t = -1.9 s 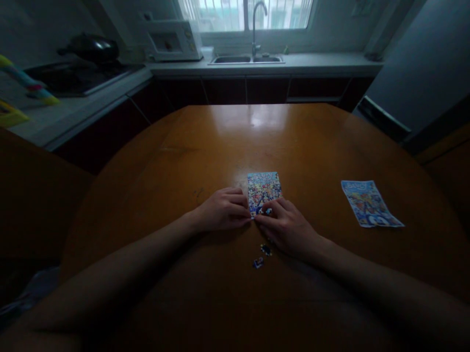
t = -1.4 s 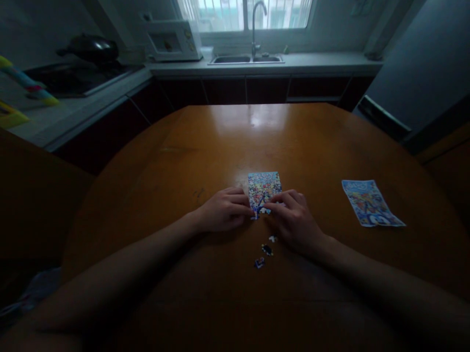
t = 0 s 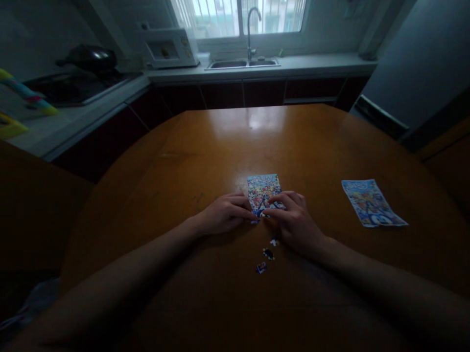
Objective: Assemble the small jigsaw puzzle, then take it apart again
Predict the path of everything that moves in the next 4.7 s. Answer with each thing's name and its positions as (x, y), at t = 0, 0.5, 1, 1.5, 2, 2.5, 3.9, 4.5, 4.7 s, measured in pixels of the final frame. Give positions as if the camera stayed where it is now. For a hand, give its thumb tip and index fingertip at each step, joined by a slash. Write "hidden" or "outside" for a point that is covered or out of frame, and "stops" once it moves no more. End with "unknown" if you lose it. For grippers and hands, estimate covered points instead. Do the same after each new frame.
blue and white puzzle piece: hidden hidden (309, 238) (307, 238) (306, 239) hidden (262, 217) stops
right hand: (274, 216)/(263, 216) (276, 216)/(265, 215) (298, 189)/(293, 190) (315, 239)/(308, 242) (310, 238)/(301, 241) (307, 235)/(301, 240) (271, 224)/(266, 224) (268, 222)/(265, 226) (268, 222)/(263, 226)

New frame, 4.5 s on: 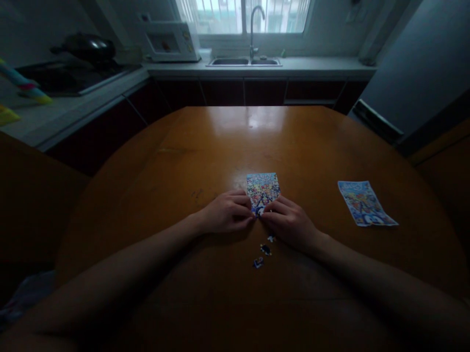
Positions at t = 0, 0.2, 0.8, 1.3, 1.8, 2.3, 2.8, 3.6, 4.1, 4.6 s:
mostly black puzzle piece: (266, 249) (266, 249) (266, 249) (266, 249) (266, 249) (266, 249) (266, 249) (270, 220) (273, 204) (268, 212)
right hand: (266, 219)/(262, 223) (265, 219)/(261, 223) (266, 219)/(261, 222) (268, 219)/(261, 223) (272, 215)/(266, 221) (270, 216)/(263, 221) (272, 232)/(264, 233) (274, 238)/(270, 244) (275, 209)/(272, 206) (272, 215)/(270, 217)

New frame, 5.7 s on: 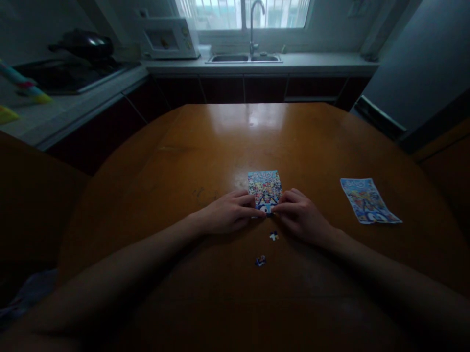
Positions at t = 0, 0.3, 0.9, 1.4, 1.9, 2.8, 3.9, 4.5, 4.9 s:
white and dark blue puzzle piece: (274, 236) (274, 236) (274, 236) (274, 236) (274, 236) (274, 237) (281, 205) (276, 213) (275, 214)
right hand: (278, 212)/(272, 215) (277, 214)/(272, 220) (277, 214)/(273, 221) (277, 214)/(273, 220) (284, 207)/(277, 207) (276, 238)/(273, 238) (282, 207)/(280, 203) (279, 215)/(278, 214) (277, 216)/(278, 216)

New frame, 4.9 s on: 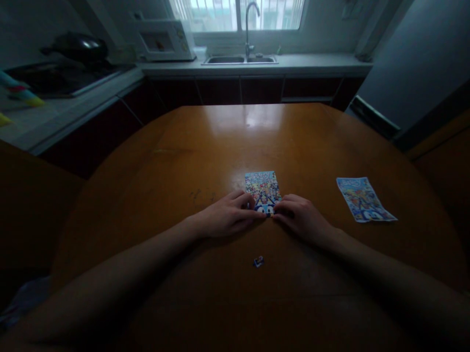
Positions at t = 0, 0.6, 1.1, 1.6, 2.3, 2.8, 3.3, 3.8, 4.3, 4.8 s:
dark purple corner puzzle piece: (258, 261) (258, 261) (258, 261) (258, 261) (258, 262) (257, 263) (282, 209) (279, 211) stops
right hand: (275, 216)/(275, 216) (277, 216)/(276, 217) (279, 217)/(274, 221) (280, 217)/(275, 222) (260, 265)/(261, 262) (263, 262)/(265, 266) (284, 208)/(280, 211) (281, 211)/(276, 213) (281, 211)/(279, 211) (285, 213)/(279, 214)

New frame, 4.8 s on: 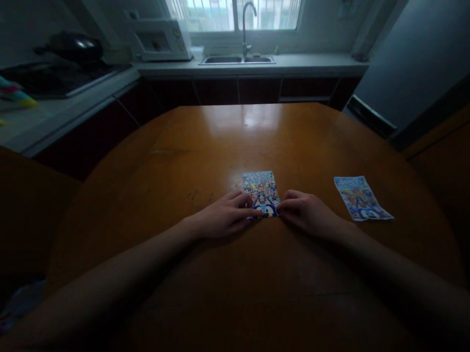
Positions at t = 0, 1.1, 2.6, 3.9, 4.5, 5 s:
small colorful jigsaw puzzle: (261, 194) (261, 194) (261, 194) (261, 194) (261, 196) (275, 194)
left hand: (251, 221)/(265, 215) (251, 222)/(265, 215) (251, 222)/(264, 216) (251, 217)/(258, 194) (243, 216)/(244, 182) (258, 214)/(259, 182)
right hand: (283, 213)/(277, 214) (288, 211)/(277, 217) (281, 214)/(270, 218) (273, 210)/(265, 192) (288, 187)/(281, 172) (348, 193)/(338, 185)

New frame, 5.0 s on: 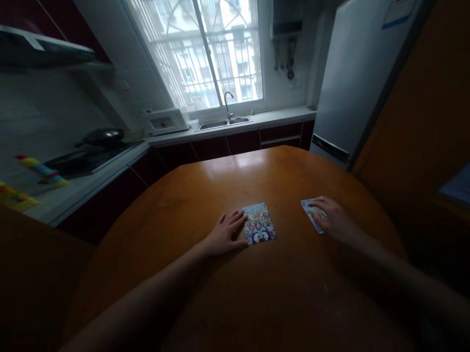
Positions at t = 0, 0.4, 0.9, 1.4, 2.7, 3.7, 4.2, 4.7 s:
small colorful jigsaw puzzle: (258, 223) (290, 211) (302, 199) (307, 197) (307, 197) (302, 200) (281, 224) (247, 244)
paper reference picture: (317, 213) (320, 208) (327, 195) (332, 194) stops
left hand: (248, 244)/(247, 216) (284, 230)/(279, 205) (301, 215)/(293, 195) (253, 205)/(249, 190) (268, 187)/(267, 184) (296, 201)/(292, 188) (274, 221)/(272, 206) (241, 236)/(240, 232)
right hand: (312, 212)/(306, 207) (316, 218)/(315, 206) (322, 198)/(322, 190) (276, 207)/(276, 192) (261, 264)/(265, 259) (308, 203)/(309, 196) (286, 227)/(283, 215) (249, 234)/(248, 224)

